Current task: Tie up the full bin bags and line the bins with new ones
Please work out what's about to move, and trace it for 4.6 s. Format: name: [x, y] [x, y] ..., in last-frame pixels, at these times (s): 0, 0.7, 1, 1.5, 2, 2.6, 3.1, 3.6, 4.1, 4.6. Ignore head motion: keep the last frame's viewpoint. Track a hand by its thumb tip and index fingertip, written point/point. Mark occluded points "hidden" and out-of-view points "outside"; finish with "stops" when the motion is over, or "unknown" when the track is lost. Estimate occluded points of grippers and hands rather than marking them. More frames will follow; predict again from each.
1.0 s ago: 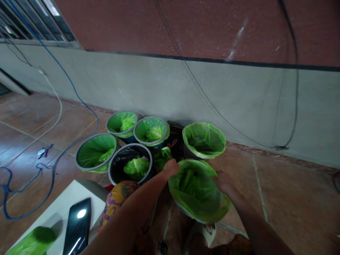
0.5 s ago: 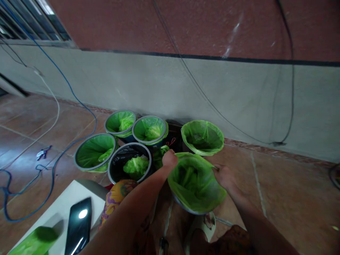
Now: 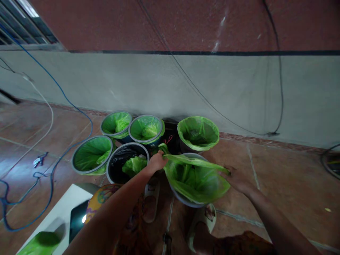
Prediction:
green drawstring bin bag: [195, 179] [199, 173] [197, 176] [197, 175] [197, 177] [198, 176] [198, 176] [196, 177] [195, 179] [194, 179]
left hand: [165, 160]/[163, 156] [161, 157]/[163, 157] [164, 165]/[164, 166] [184, 169]/[189, 160] [188, 166]/[191, 166] [189, 162]/[192, 164] [190, 164]/[193, 165] stops

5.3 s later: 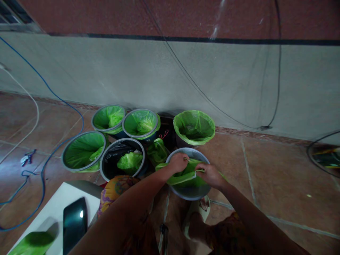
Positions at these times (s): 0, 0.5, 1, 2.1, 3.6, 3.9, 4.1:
left hand: [186, 160]/[190, 162] [188, 160]/[190, 163] [193, 156]/[194, 160] [212, 144]/[209, 148] [214, 170]/[208, 179] [203, 150]/[204, 158] [203, 155]/[202, 154]
right hand: [197, 172]/[195, 173] [197, 170]/[193, 171] [198, 165]/[197, 167] [192, 158]/[192, 154] unknown

